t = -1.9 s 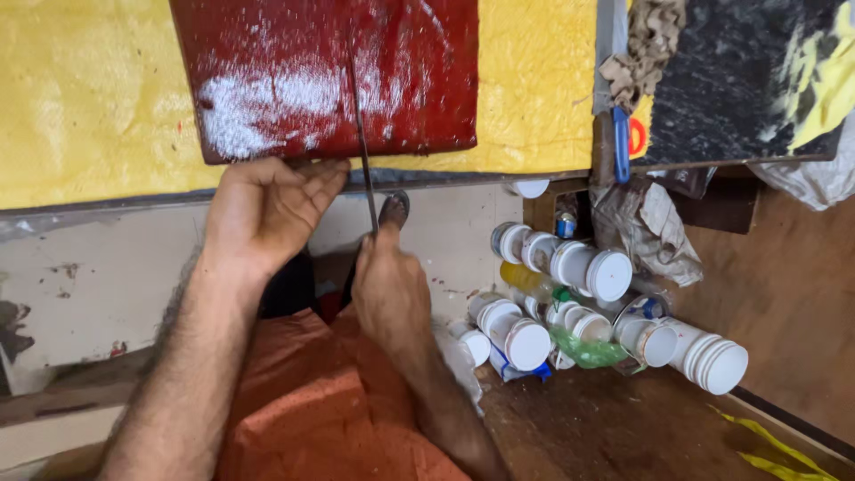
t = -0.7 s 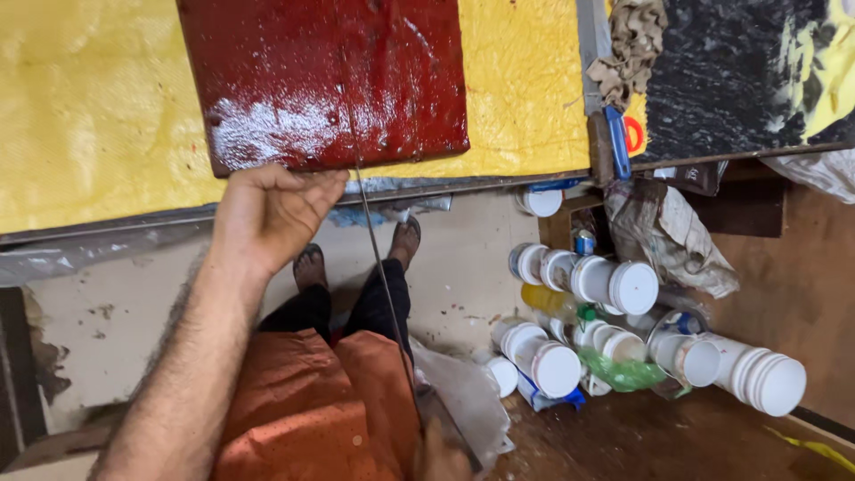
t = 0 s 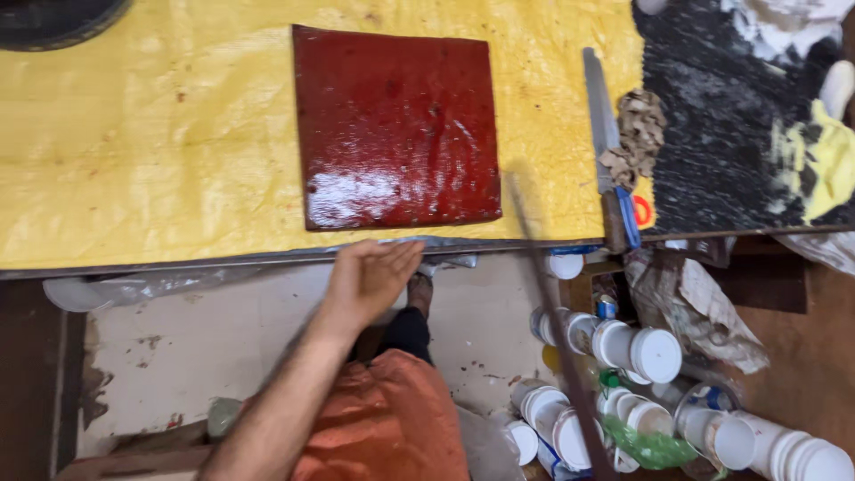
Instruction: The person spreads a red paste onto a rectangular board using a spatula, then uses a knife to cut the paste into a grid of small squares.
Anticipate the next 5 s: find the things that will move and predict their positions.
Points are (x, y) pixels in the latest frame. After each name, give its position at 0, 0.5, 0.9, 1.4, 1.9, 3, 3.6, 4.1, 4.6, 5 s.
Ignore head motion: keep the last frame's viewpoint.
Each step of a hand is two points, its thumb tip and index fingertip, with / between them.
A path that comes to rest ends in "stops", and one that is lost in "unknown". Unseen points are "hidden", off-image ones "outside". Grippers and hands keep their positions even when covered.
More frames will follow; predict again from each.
long knife with red handle: (556, 334) (365, 156) (356, 159) (358, 160) (356, 163) (365, 189) (366, 196) (364, 212) (364, 203) (367, 218)
left hand: (384, 244)/(394, 242) (314, 239)/(320, 238) (311, 243)/(315, 242) (312, 244)/(321, 238) (311, 245)/(315, 242) (313, 242)/(314, 240) (315, 240)/(311, 243) (313, 240)/(309, 242) (313, 239)/(308, 245) (310, 241)/(327, 233)
right hand: (542, 441)/(545, 438) (361, 263)/(376, 269) (354, 252)/(365, 261) (353, 254)/(364, 263) (356, 254)/(369, 261) (366, 272)/(379, 283) (366, 273)/(378, 285) (366, 282)/(380, 295) (362, 276)/(378, 286) (363, 281)/(376, 288)

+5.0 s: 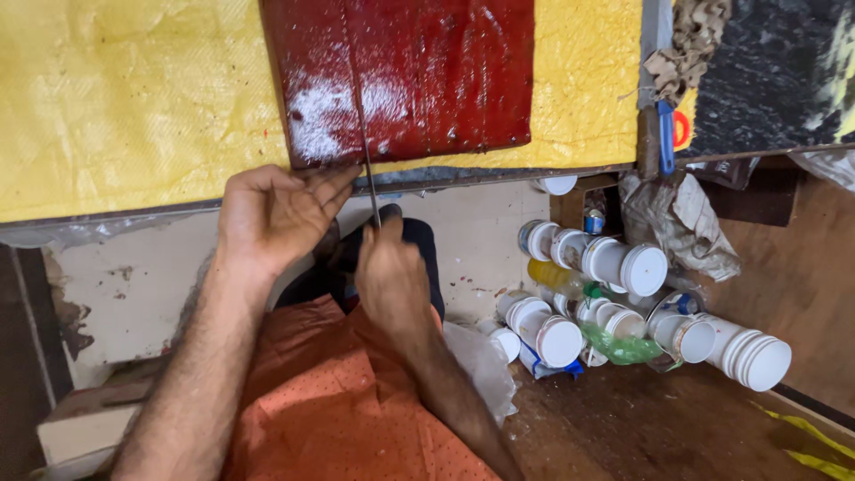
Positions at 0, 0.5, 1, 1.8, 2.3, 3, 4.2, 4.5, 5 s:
glossy red square slab: (403, 69) (403, 69) (403, 69) (403, 69) (403, 69) (403, 69) (443, 44) (444, 52) (431, 64)
long knife with red handle: (365, 144) (360, 163) (369, 171) (376, 266) (473, 341) (629, 91) (600, 25) stops
left hand: (290, 180)/(312, 167) (289, 182)/(328, 164) (299, 184)/(342, 170) (292, 181)/(335, 167) (291, 178)/(333, 163) (301, 203)/(311, 162) outside outside outside
right hand: (364, 229)/(380, 236) (360, 234)/(378, 240) (361, 237)/(377, 242) (388, 366)/(407, 352) (494, 446)/(505, 447) (618, 214)/(631, 206) (482, 187)/(472, 145) (472, 203)/(464, 175) (519, 217)/(508, 183)

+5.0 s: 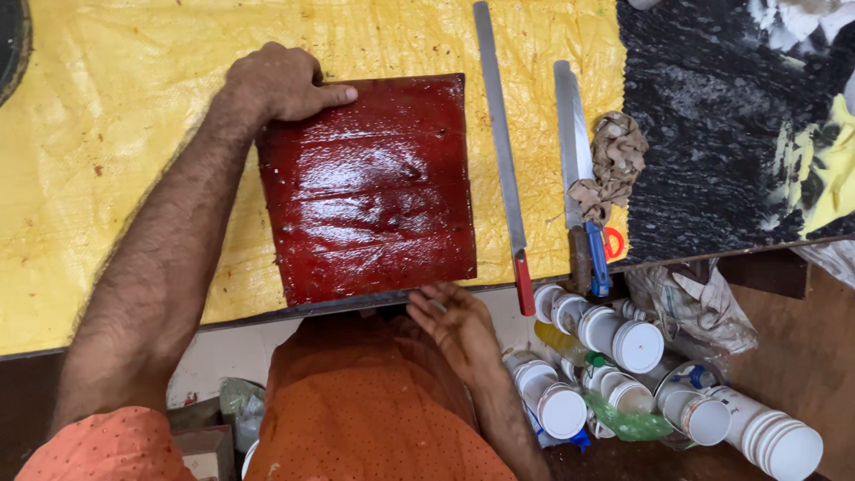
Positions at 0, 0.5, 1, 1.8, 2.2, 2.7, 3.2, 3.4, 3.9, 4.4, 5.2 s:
glossy red square slab: (369, 190) (366, 186) (347, 181) (360, 183) stops
long knife with red handle: (504, 163) (504, 163) (458, 205) (563, 214) (372, 220) (294, 231) (301, 229) (300, 226) (337, 235) (336, 227) (385, 220)
left hand: (351, 100)/(314, 94) (409, 93)/(374, 72) (356, 87)/(318, 66) (259, 78)/(261, 93) (238, 126)/(225, 78) (244, 234)/(228, 175) (251, 229)/(227, 175) (252, 228)/(226, 177) (248, 230)/(223, 178) (247, 238)/(223, 180) (240, 236)/(219, 175)
right hand: (444, 324)/(438, 290) (524, 296)/(542, 270) (464, 318)/(477, 288) (489, 362)/(493, 352) (361, 365)/(372, 339) (313, 340)/(329, 310) (316, 333)/(334, 305) (316, 330)/(332, 303) (345, 332)/(357, 307) (347, 318)/(361, 292) (390, 315)/(403, 289)

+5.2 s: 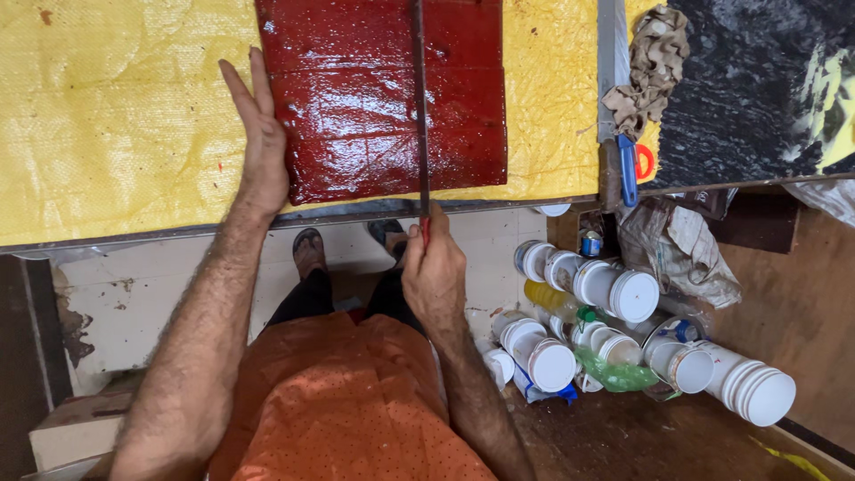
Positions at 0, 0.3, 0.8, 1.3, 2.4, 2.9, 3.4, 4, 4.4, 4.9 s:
long knife with red handle: (421, 114) (441, 113) (474, 109) (534, 81) (301, 35) (308, 40) (310, 43) (319, 75) (320, 107) (325, 151)
left hand: (254, 127)/(223, 66) (246, 123)/(222, 64) (246, 119)/(214, 59) (306, 119)/(227, 54) (319, 204)/(267, 124) stops
right hand: (418, 227)/(430, 201) (438, 222)/(448, 197) (470, 217)/(479, 194) (461, 213)/(474, 203) (305, 134)/(327, 142) (311, 130)/(330, 141) (314, 129)/(331, 136) (316, 152)/(337, 155) (321, 189)/(342, 190) (328, 245)/(350, 239)

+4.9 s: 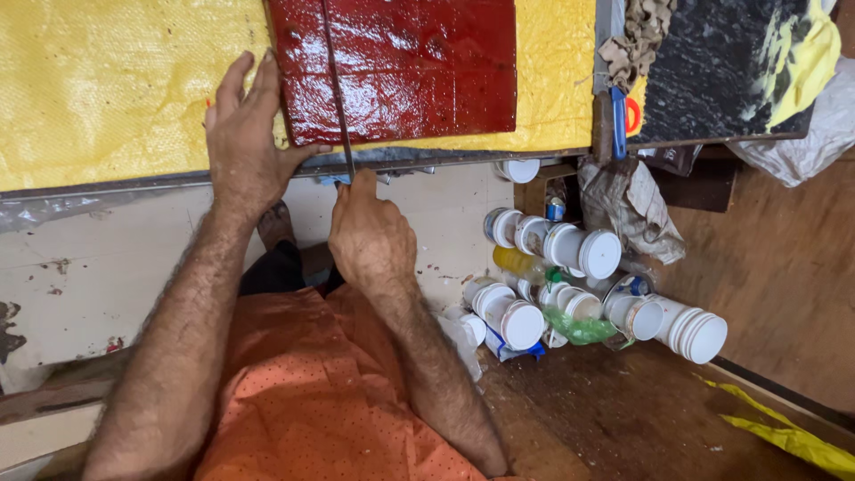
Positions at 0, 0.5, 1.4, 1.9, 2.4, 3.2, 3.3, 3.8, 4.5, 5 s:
long knife with red handle: (337, 91) (342, 144) (342, 136) (339, 155) (344, 194) (518, 191) (502, 139) outside outside outside
left hand: (326, 152)/(271, 56) (331, 154)/(272, 58) (333, 153)/(271, 54) (331, 153)/(267, 51) (329, 152)/(266, 52) (340, 174)/(289, 106) (373, 199)/(355, 146) (306, 159)/(319, 149) (307, 164)/(311, 153) (305, 161)/(303, 159)
right hand: (340, 194)/(360, 189) (350, 252)/(363, 249) (343, 240)/(360, 240) (340, 236)/(356, 233) (347, 293)/(361, 298) (466, 374)/(485, 361) (455, 311)/(474, 293) (365, 103)/(383, 129) (362, 85)/(377, 112) (359, 89)/(374, 114)

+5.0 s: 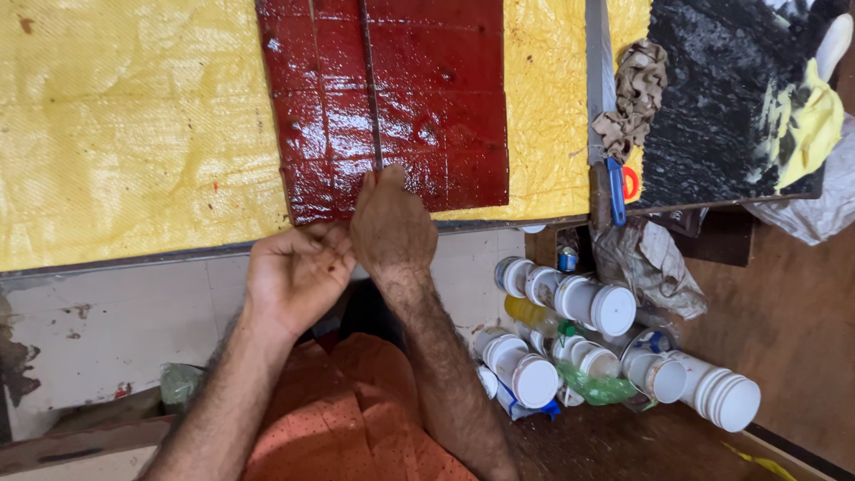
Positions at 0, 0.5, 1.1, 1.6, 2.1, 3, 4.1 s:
long knife with red handle: (371, 88) (374, 158) (369, 186) (374, 195) (362, 215) (399, 349) (389, 69)
left hand: (317, 239)/(314, 237) (306, 248)/(311, 236) (305, 241)/(308, 236) (303, 236)/(307, 229) (288, 237)/(294, 227) (292, 236)/(320, 214) (316, 226)/(313, 236)
right hand: (369, 175)/(383, 194) (373, 259)/(390, 264) (370, 275)/(385, 280) (367, 271)/(384, 268) (358, 288)/(389, 256) outside/(450, 480) (383, 178)/(398, 200)

